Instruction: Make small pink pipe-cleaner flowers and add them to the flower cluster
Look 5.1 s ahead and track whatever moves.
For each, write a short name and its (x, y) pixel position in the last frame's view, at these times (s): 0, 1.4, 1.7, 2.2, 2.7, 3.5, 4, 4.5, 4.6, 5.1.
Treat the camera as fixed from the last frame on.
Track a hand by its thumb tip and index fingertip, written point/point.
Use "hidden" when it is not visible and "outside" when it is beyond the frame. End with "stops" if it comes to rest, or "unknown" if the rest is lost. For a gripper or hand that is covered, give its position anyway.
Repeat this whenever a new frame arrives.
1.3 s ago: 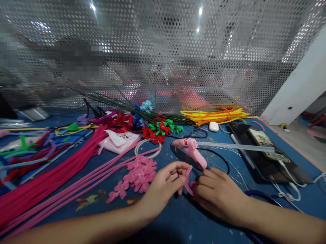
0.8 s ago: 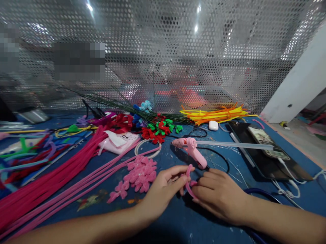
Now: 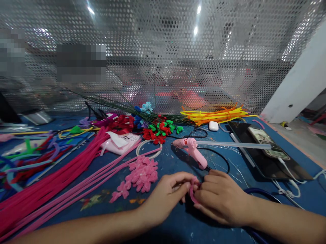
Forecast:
pink pipe cleaner with petal loops: (193, 190) (193, 198) (192, 192) (191, 182) (190, 177) (190, 177) (190, 177) (188, 174) (189, 174) (185, 180)
left hand: (194, 183)/(198, 185) (197, 198)/(200, 196) (202, 206)/(204, 207) (196, 189)/(195, 197) (195, 180)/(191, 189) (192, 176)/(186, 185) (194, 179)/(191, 183) (190, 174)/(190, 172) (191, 175)/(189, 167) (197, 188)/(186, 184)
right hand: (196, 204)/(197, 200) (196, 192)/(204, 198) (195, 198)/(205, 203) (197, 182)/(218, 208) (194, 180)/(198, 193) (201, 178)/(197, 175) (198, 184)/(197, 184) (201, 181)/(194, 179) (201, 181)/(195, 179) (202, 189)/(193, 189)

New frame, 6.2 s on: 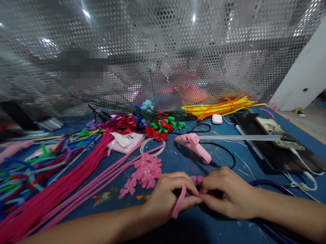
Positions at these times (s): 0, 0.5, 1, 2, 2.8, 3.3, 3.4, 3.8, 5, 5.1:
pink pipe cleaner with petal loops: (185, 192) (186, 186) (191, 178) (188, 174) (187, 174) (187, 172) (187, 171) (188, 175) (191, 174) (192, 176)
left hand: (203, 200)/(201, 200) (201, 192)/(197, 193) (199, 186)/(198, 184) (197, 182)/(194, 182) (196, 180)/(193, 181) (194, 175)/(192, 177) (194, 175)/(192, 176) (196, 180)/(193, 182) (196, 179)/(193, 182) (197, 177)/(193, 180)
right hand: (204, 197)/(204, 202) (200, 193)/(201, 198) (205, 183)/(205, 188) (205, 183)/(197, 182) (207, 182)/(196, 183) (208, 178)/(194, 177) (208, 179)/(194, 177) (208, 182)/(198, 183) (209, 184)/(200, 178) (208, 176)/(201, 174)

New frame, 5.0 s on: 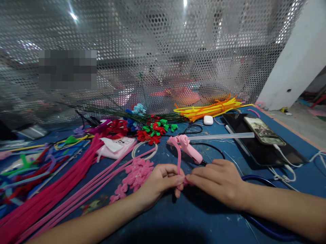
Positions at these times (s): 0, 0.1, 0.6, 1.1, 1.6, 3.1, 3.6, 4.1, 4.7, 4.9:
pink pipe cleaner with petal loops: (181, 174) (182, 176) (180, 174) (180, 174) (181, 178) (177, 192) (180, 188) (183, 183) (184, 179) (183, 178)
left hand: (186, 179)/(184, 182) (187, 177)/(184, 181) (186, 174)/(183, 177) (188, 178)/(185, 182) (187, 185)/(186, 186) (191, 194)/(193, 194) (190, 190)/(190, 193) (193, 185)/(189, 190) (189, 174)/(188, 176) (187, 176)/(185, 175)
right hand: (198, 182)/(189, 178) (197, 175)/(191, 174) (196, 176)/(190, 174) (197, 184)/(187, 181) (196, 188)/(191, 188) (194, 190)/(193, 192) (194, 190)/(194, 193) (197, 184)/(195, 186) (191, 175)/(190, 179) (189, 177)/(189, 185)

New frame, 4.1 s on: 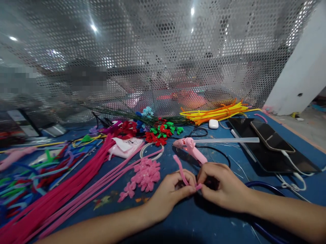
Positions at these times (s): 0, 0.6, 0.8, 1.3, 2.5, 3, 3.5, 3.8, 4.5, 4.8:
pink pipe cleaner with petal loops: (188, 184) (189, 180) (189, 180) (189, 176) (192, 189) (195, 184) (193, 178) (194, 181) (193, 185) (193, 185)
left hand: (198, 187)/(195, 191) (195, 175)/(193, 178) (193, 177)/(191, 177) (189, 168)/(184, 167) (193, 181)/(193, 188) (192, 183)/(193, 183) (192, 182)/(193, 183) (193, 183)/(192, 184) (192, 190)/(194, 194) (190, 191)/(194, 194)
right hand: (202, 186)/(200, 188) (196, 177)/(196, 180) (195, 179)/(194, 186) (194, 177)/(195, 189) (200, 189)/(197, 192) (196, 184)/(197, 190) (195, 181)/(195, 184) (195, 184)/(195, 185) (196, 194)/(194, 193) (197, 193)/(195, 194)

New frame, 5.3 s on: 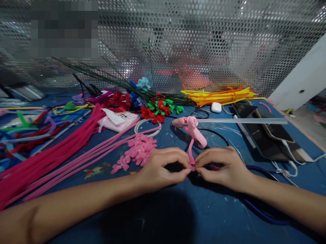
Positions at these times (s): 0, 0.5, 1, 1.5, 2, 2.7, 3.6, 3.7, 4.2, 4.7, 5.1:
pink pipe cleaner with petal loops: (193, 163) (192, 161) (192, 162) (192, 162) (192, 159) (195, 161) (192, 164) (193, 171) (190, 163) (194, 162) (199, 177)
left hand: (190, 169)/(191, 171) (190, 169)/(194, 169) (191, 170)/(193, 171) (189, 170)/(190, 173) (192, 163)/(190, 157) (192, 165)/(198, 166) (190, 167)/(192, 166) (190, 172)/(191, 175) (186, 163)/(190, 162) (186, 164)/(192, 161) (188, 183)/(199, 189)
right hand: (198, 169)/(197, 173) (198, 169)/(195, 168) (196, 171)/(196, 171) (197, 170)/(196, 173) (199, 162)/(197, 165) (196, 157)/(194, 149) (195, 171)/(197, 157) (194, 172)/(198, 156) (191, 173)/(194, 164) (195, 158)/(194, 157) (193, 162)/(202, 198)

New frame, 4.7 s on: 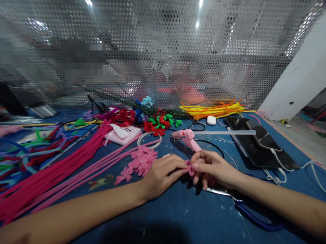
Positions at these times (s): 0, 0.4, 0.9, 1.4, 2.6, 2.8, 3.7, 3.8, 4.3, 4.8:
pink pipe cleaner with petal loops: (191, 169) (195, 183) (193, 175) (191, 174) (186, 187) (186, 188) (194, 186) (192, 190) (191, 199) (191, 187)
left hand: (184, 172)/(189, 169) (186, 189)/(195, 195) (186, 182)/(192, 179) (192, 173)/(189, 178) (188, 173)/(190, 171) (188, 170)/(190, 172) (191, 169)/(190, 173) (191, 172)/(191, 176) (189, 182)/(189, 185) (191, 168)/(190, 173)
right hand: (191, 166)/(191, 165) (190, 169)/(199, 203) (193, 183)/(191, 179) (198, 188)/(191, 184) (193, 172)/(192, 175) (194, 171)/(193, 175) (195, 169)/(195, 174) (195, 174)/(197, 179) (193, 182)/(194, 186) (192, 169)/(195, 176)

